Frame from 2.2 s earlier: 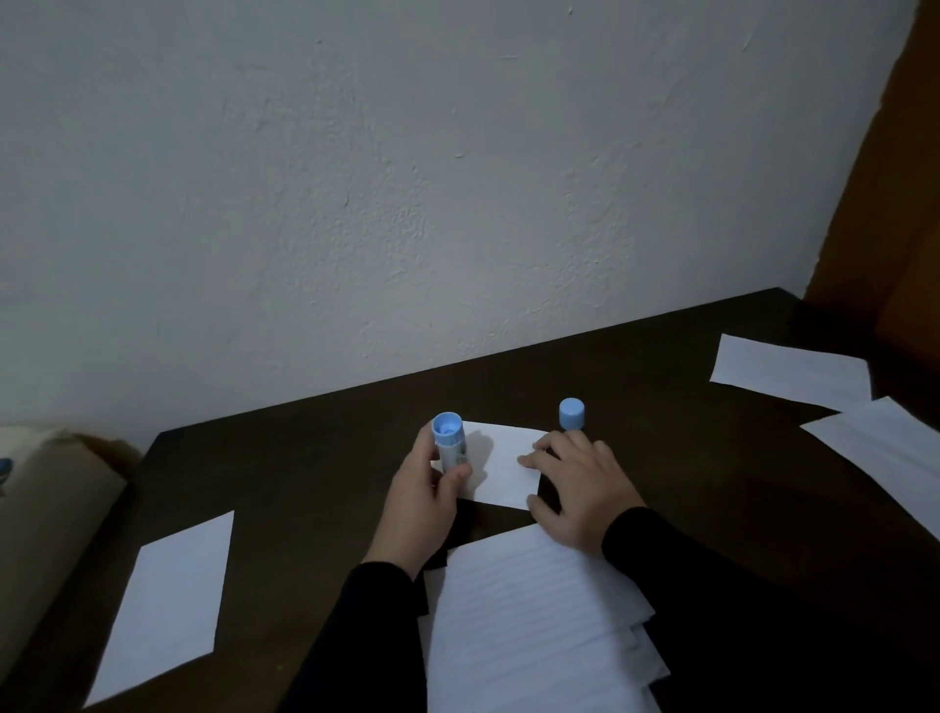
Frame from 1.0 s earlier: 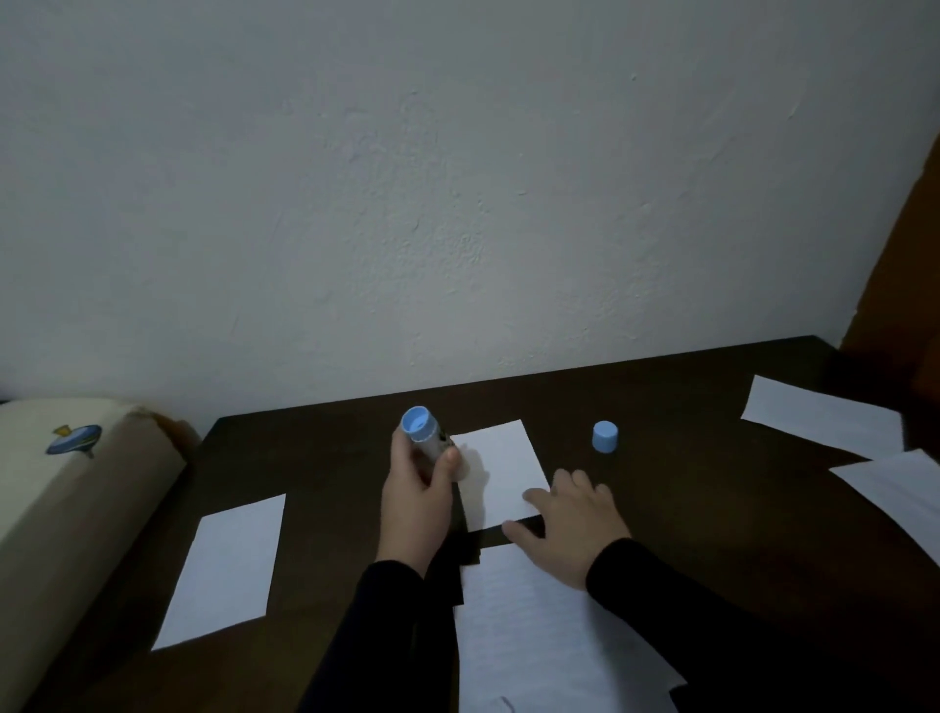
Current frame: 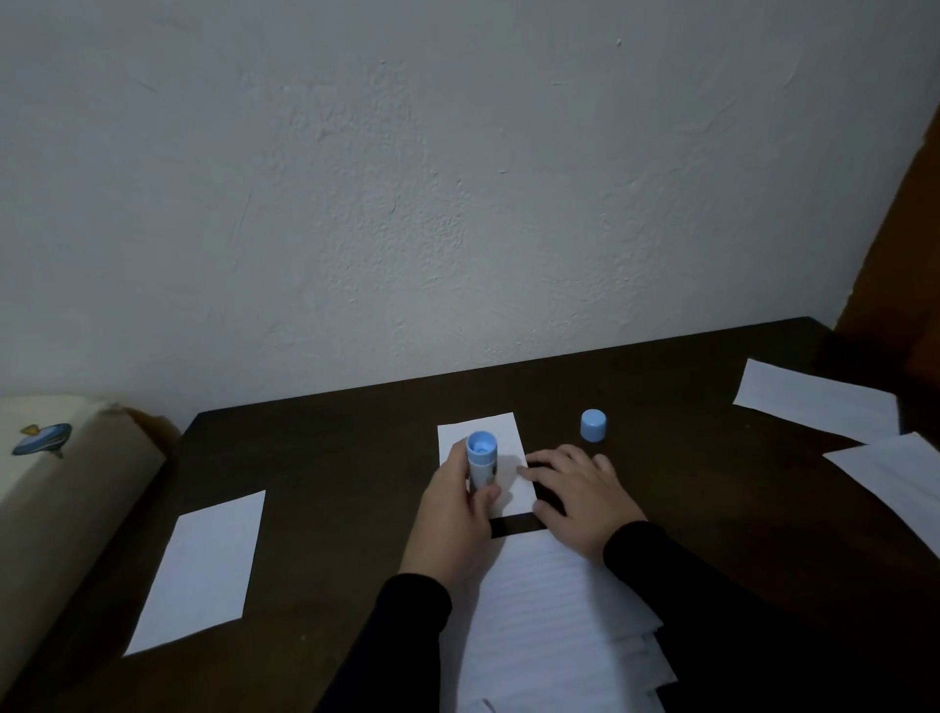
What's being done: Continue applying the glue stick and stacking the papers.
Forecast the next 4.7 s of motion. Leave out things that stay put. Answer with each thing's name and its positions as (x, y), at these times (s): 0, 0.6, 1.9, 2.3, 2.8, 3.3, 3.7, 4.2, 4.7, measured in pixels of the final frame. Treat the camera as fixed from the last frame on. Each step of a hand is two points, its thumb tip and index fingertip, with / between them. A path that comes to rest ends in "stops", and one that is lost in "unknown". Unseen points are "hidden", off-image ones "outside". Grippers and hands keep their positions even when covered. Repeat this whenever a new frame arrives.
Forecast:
white and blue glue stick: (483, 462) (391, 462) (395, 443) (398, 443) (403, 451) (430, 460) (492, 469) (485, 462) (412, 457)
small white paper sheet: (488, 465) (483, 468) (491, 465) (489, 471) (480, 482) (480, 481) (460, 477) (460, 475) (475, 480)
left hand: (493, 484)/(492, 443) (415, 469)/(382, 436) (421, 453)/(398, 424) (423, 452)/(402, 425) (430, 459)/(409, 432) (453, 467)/(427, 431) (510, 483)/(503, 451) (489, 484)/(495, 437) (422, 476)/(412, 436)
right hand: (532, 494)/(513, 460) (523, 509)/(514, 466) (522, 441)/(543, 421) (518, 458)/(537, 430) (535, 463)/(526, 470) (511, 483)/(509, 465) (525, 505)/(511, 472) stops

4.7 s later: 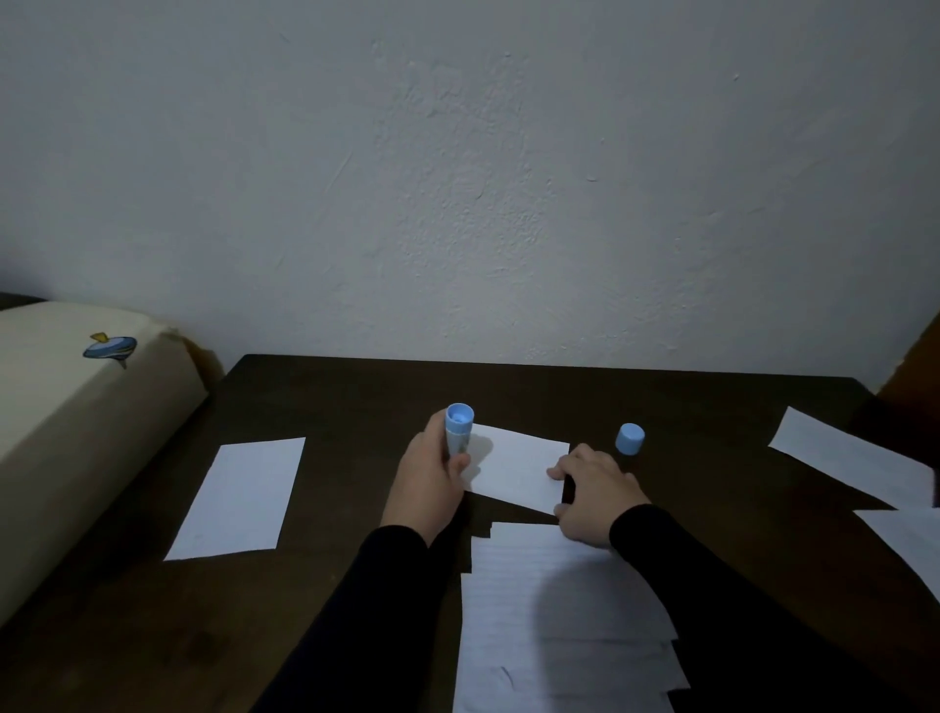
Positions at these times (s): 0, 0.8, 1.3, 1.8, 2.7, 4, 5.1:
white and blue glue stick: (458, 432) (415, 411) (434, 407) (461, 415) (550, 463) (441, 439) (440, 450)
small white paper sheet: (508, 468) (505, 466) (520, 449) (518, 467) (513, 458) (521, 469) (552, 463)
left hand: (465, 452)/(460, 413) (434, 423)/(409, 389) (451, 420)/(427, 382) (480, 429)/(459, 390) (562, 482)/(569, 453) (460, 456)/(439, 417) (549, 463)/(542, 448)
right hand: (555, 504)/(545, 466) (522, 457)/(533, 423) (557, 427)/(557, 437) (557, 475)/(560, 482) (564, 499)/(549, 471) (561, 502)/(550, 475) (555, 513)/(553, 470)

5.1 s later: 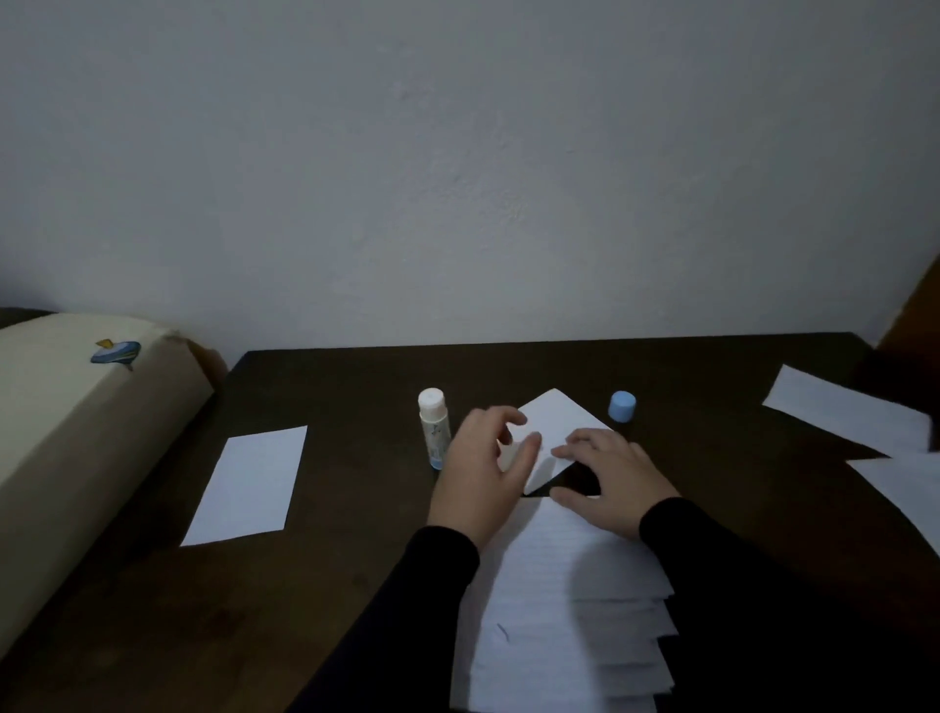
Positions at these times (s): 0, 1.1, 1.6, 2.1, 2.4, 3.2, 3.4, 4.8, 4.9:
small white paper sheet: (546, 435) (587, 450) (587, 450) (587, 450) (587, 450) hidden hidden hidden hidden
small white paper sheet: (906, 490) (903, 521) (833, 510) (763, 512) (711, 478) (589, 439) (581, 439) (566, 454) (564, 455)
left hand: (536, 433)/(530, 419) (577, 474)/(561, 451) (544, 473)/(546, 445) (527, 480)/(546, 450) (587, 452)/(579, 429) (532, 443)/(532, 438) (529, 442)/(511, 419) (548, 464)/(517, 427) (543, 469)/(514, 429)
right hand: (550, 482)/(548, 442) (755, 493)/(769, 465) (788, 491)/(821, 463) (745, 467)/(734, 439) (682, 420)/(655, 414) (634, 439)/(640, 445) (627, 431)/(631, 434) (570, 468)/(595, 419) (574, 471)/(603, 423)

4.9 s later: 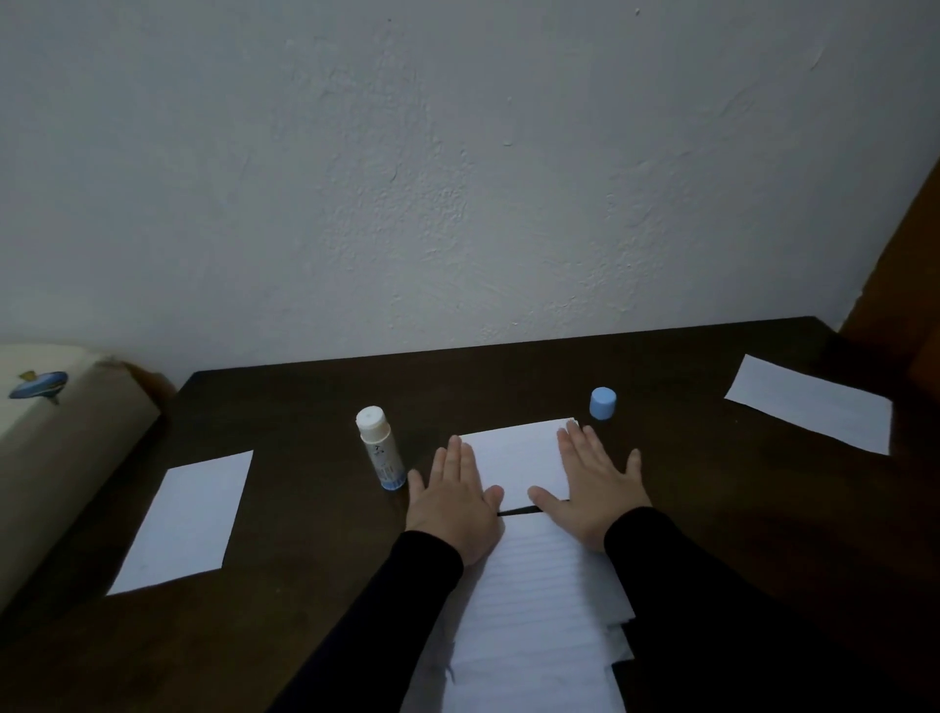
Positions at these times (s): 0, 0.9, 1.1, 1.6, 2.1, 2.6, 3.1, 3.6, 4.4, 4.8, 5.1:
white and blue glue stick: (382, 448) (381, 447) (383, 443) (395, 448) (408, 438) (409, 435) (396, 431) (348, 472) (299, 504) (164, 520) (86, 526)
small white paper sheet: (519, 465) (516, 468) (516, 468) (516, 468) (516, 468) (515, 469) (504, 445) (516, 550) (521, 538) stops
left hand: (497, 481)/(469, 439) (411, 469)/(368, 441) (404, 456)/(380, 434) (413, 455)/(397, 436) (424, 442)/(408, 422) (425, 440)/(406, 417) (410, 437)/(390, 412) (364, 478)/(342, 447) (313, 506)/(289, 476) (172, 518)/(169, 504) (93, 523)/(95, 514)
right hand: (530, 481)/(560, 426) (532, 471)/(550, 415) (532, 472)/(551, 411) (533, 473)/(549, 411) (536, 473)/(547, 418) (535, 479)/(542, 411) (532, 448)/(526, 397) (538, 551)/(537, 471) (421, 600)/(414, 561) (305, 584)/(301, 563) (245, 529)/(242, 518)

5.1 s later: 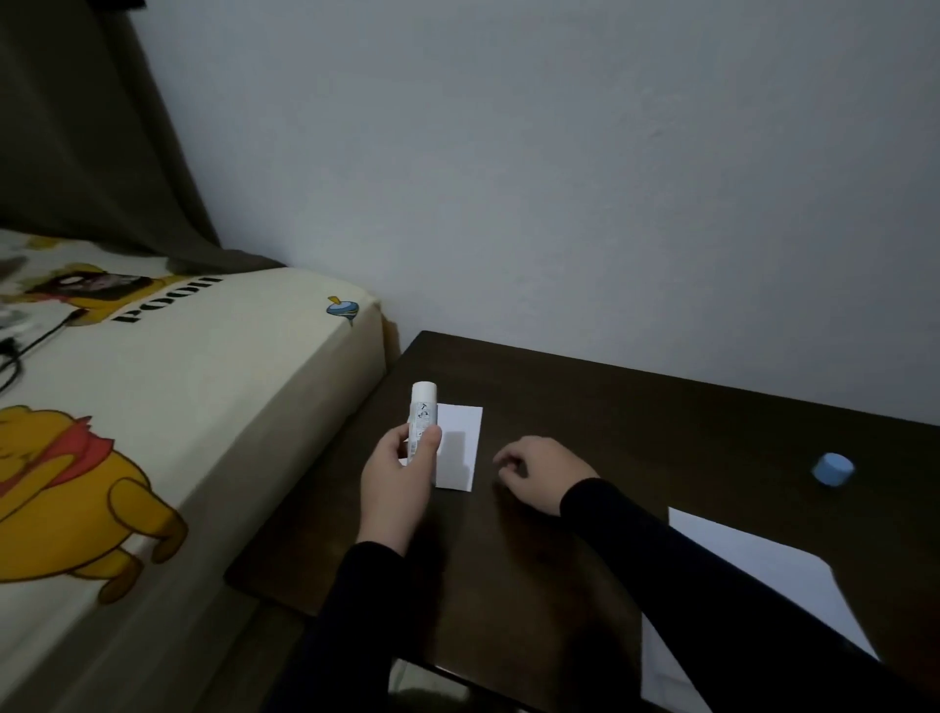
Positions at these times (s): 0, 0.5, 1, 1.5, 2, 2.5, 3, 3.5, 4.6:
white and blue glue stick: (421, 422) (408, 411) (426, 407) (553, 398) (643, 428) (671, 449) (731, 461) (752, 469) (614, 412)
small white paper sheet: (446, 445) (445, 447) (471, 456) (625, 451) (686, 477) (703, 483) (687, 470) (683, 470) (690, 463)
left hand: (432, 421)/(415, 416) (414, 405)/(402, 405) (433, 399)/(421, 400) (563, 396)/(549, 395) (658, 429)/(635, 425) (673, 417)/(678, 445) (752, 476)/(741, 442) (754, 489)/(782, 462) (634, 422)/(608, 392)
right hand: (499, 466)/(489, 458) (454, 430)/(463, 401) (485, 442)/(481, 393) (668, 438)/(672, 436) (744, 479)/(764, 522) (751, 510)/(727, 478) (746, 508)/(733, 472) (743, 510)/(732, 477) (740, 504)/(728, 475)

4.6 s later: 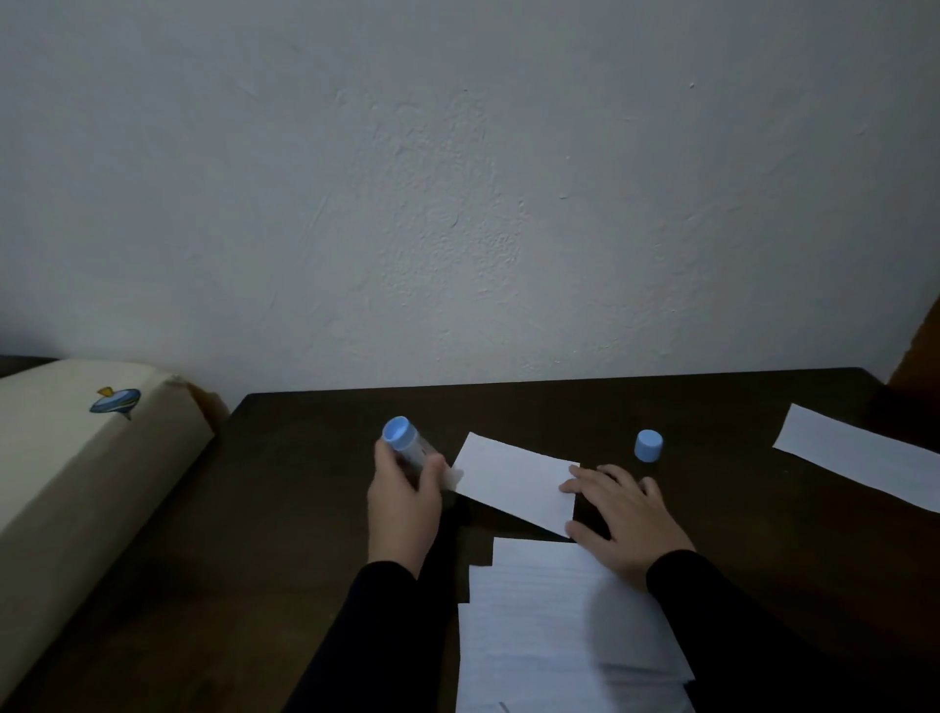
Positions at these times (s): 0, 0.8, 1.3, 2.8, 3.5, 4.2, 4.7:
white and blue glue stick: (419, 453) (427, 451) (439, 450) (555, 482) (493, 468) (443, 443) (439, 447)
small white paper sheet: (514, 482) (519, 489) (522, 489) (543, 482) (546, 483) (541, 478) (511, 478)
left hand: (438, 460)/(411, 432) (451, 454)/(420, 428) (468, 458)/(441, 433) (570, 501)/(578, 469) (507, 489)/(493, 443) (464, 446)/(436, 418) (463, 455)/(432, 420)
right hand: (566, 512)/(556, 482) (569, 501)/(569, 468) (574, 500)/(580, 506) (574, 518)/(565, 475) (576, 519)/(562, 479) (566, 476)/(572, 452) (523, 491)/(546, 487)

